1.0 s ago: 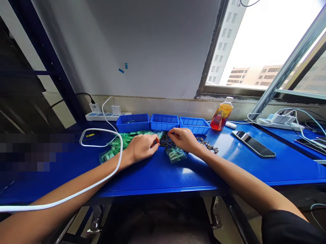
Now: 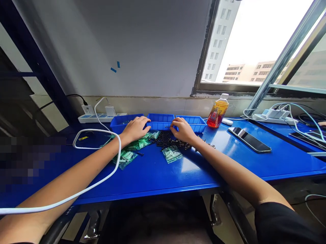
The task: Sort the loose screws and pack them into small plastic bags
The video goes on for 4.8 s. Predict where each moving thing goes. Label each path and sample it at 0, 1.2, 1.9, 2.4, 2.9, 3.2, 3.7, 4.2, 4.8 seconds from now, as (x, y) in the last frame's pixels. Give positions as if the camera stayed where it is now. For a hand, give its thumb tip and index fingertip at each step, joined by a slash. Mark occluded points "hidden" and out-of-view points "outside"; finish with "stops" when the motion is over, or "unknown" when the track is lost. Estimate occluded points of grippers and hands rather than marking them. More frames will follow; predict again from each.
left hand: (150, 127)/(151, 122) (146, 128)/(150, 125) (157, 141)/(157, 143) (158, 143)/(155, 147) (158, 143)/(156, 148) (158, 144)/(155, 148) (158, 144)/(156, 147) (158, 143)/(157, 147) (158, 143)/(158, 145)
right hand: (171, 127)/(169, 129) (172, 130)/(170, 132) (163, 138)/(163, 141) stops

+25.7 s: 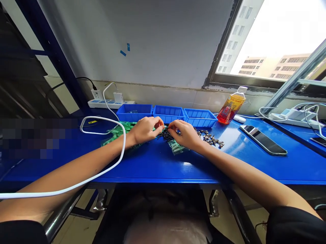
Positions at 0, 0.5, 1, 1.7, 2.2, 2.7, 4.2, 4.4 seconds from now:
small dark screw: hidden hidden (188, 115) (171, 125) (167, 129) hidden hidden hidden
left hand: (163, 128)/(161, 129) (161, 130)/(160, 131) (156, 135)/(155, 137) (158, 133)/(157, 135) (162, 133)/(163, 132) (162, 134)/(163, 134) (160, 134)/(160, 135) (160, 134)/(160, 136)
right hand: (169, 130)/(168, 131) (173, 126)/(173, 129) (188, 115)/(186, 118) (172, 125)/(171, 127) (169, 131)/(168, 135) (168, 131)/(168, 135) stops

